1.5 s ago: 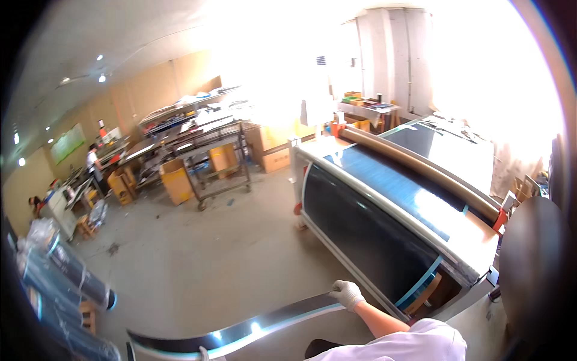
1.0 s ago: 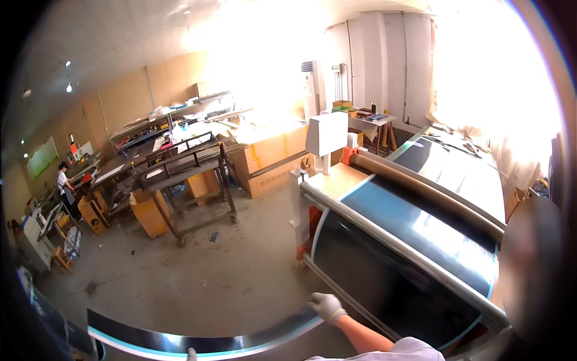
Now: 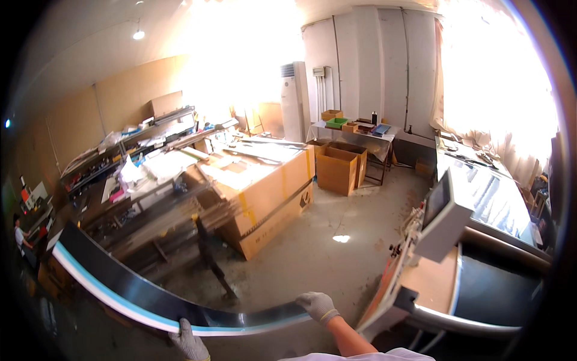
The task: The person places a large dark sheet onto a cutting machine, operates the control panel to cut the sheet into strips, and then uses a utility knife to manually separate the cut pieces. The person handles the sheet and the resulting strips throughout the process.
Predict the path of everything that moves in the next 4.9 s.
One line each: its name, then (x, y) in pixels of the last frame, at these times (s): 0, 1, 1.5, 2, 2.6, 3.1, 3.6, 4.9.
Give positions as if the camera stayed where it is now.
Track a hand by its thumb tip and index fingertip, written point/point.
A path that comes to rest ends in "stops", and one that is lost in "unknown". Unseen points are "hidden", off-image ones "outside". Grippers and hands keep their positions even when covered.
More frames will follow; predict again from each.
long narrow dark strip with blue and white edge: (170, 311) (323, 151) (353, 141) (403, 137) (441, 146) (464, 156) stops
large dark sheet with white backing: (487, 197) (487, 197) (487, 197) (487, 197) (487, 197) (487, 197) (487, 197) (474, 205)
left hand: (180, 319)/(175, 312) (330, 143)/(328, 142) (354, 134)/(352, 133) (396, 127)/(396, 128) (442, 128)/(443, 129) (448, 157)/(450, 160) (447, 149)/(448, 149) (452, 156)/(452, 159)
right hand: (299, 302)/(298, 299) (376, 190)/(378, 191) (397, 163)/(397, 164) (432, 153)/(433, 155) (448, 168)/(448, 170) (446, 156)/(446, 159) (443, 154)/(443, 156) (448, 220)/(452, 224)

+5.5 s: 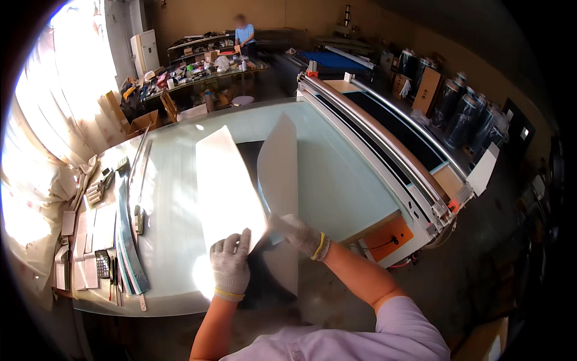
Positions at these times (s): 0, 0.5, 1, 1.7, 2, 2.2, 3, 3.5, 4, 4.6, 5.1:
large dark sheet with white backing: (248, 203) (253, 220) (296, 197) (536, 212) (518, 207) (504, 217) (500, 179) (476, 140) (441, 107) (402, 72) (375, 54)
left hand: (237, 254)/(246, 231) (242, 326)/(231, 314) (303, 327)/(290, 309) (487, 256)/(493, 240) (485, 248)/(488, 234) (485, 235)/(484, 232) (483, 172)/(480, 172) (461, 132)/(460, 133) (429, 102)/(427, 103) (395, 78)/(395, 79) (372, 63)/(371, 61)
right hand: (269, 223)/(268, 237) (255, 241)/(257, 255) (426, 285)/(407, 274) unknown

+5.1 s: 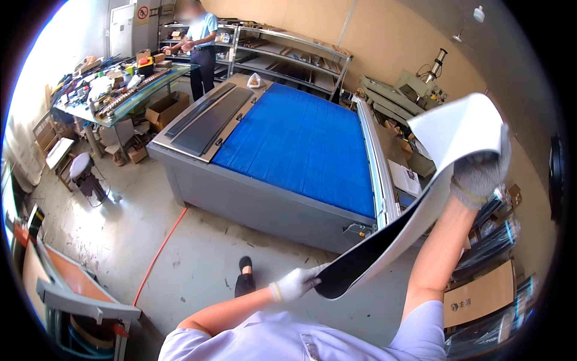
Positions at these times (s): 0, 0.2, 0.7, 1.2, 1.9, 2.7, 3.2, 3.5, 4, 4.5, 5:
large dark sheet with white backing: (410, 217) (379, 143) (287, 116) (251, 124) (298, 162) (297, 150) (297, 149) (300, 148) (308, 158) (317, 160) (340, 160)
left hand: (318, 282)/(327, 266) (315, 224)/(320, 206) (286, 156)/(281, 148) (220, 160)/(224, 161) (205, 155)/(209, 156) (231, 179)/(232, 181) (231, 179)/(225, 177) (244, 174)/(236, 164) (240, 177)/(233, 165) (244, 174)/(237, 164) (328, 198)/(322, 189)
right hand: (502, 133)/(492, 144) (409, 66)/(396, 62) (284, 83)/(284, 88) (284, 92)/(283, 98) (338, 197)/(347, 193) (338, 230)/(348, 213) (337, 225)/(345, 211) (338, 223)/(347, 211) (335, 222)/(344, 214) (336, 209)/(343, 205) (398, 227)/(398, 227)

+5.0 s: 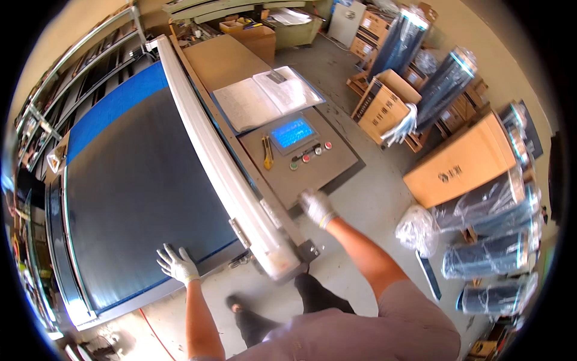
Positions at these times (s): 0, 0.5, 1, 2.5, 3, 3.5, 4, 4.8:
right hand: (299, 200)/(299, 196) (274, 213)/(262, 200) (274, 213)/(262, 201) (273, 212)/(269, 200) (272, 210)/(265, 203) stops

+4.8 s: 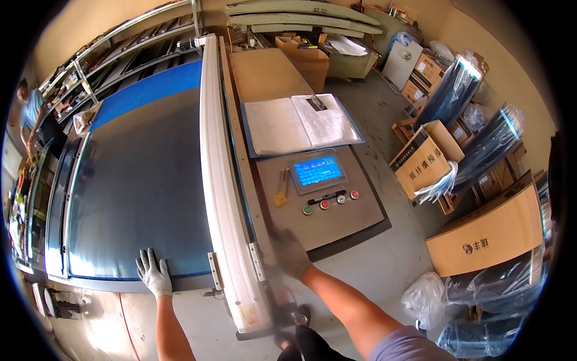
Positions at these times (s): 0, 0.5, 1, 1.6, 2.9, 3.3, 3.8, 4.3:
right hand: (275, 253)/(265, 242) (272, 254)/(265, 242) (272, 255)/(268, 238) (276, 251)/(273, 235) (308, 216)/(319, 207) stops

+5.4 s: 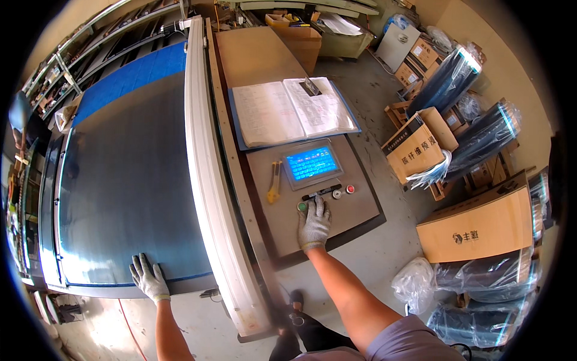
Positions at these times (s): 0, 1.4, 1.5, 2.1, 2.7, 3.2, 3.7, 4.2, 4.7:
bunch of thin light blue edge strips: hidden (234, 162) (234, 162) (234, 162) (234, 162) (228, 180) (255, 215) (284, 249) (403, 200)
left hand: (154, 265)/(140, 255) (153, 265)/(139, 256) (149, 266)/(136, 257) (129, 269)/(118, 262) (204, 325)/(200, 321) (263, 283)/(274, 278) (296, 272)/(295, 268) (332, 305)/(325, 299) (333, 337)/(325, 329)
right hand: (302, 210)/(312, 202) (302, 211)/(312, 201) (302, 210)/(312, 201) (302, 210)/(310, 201) (298, 210)/(308, 199) (284, 283)/(281, 280) (299, 255)/(294, 259) (339, 288)/(331, 288) (474, 190)/(466, 191)

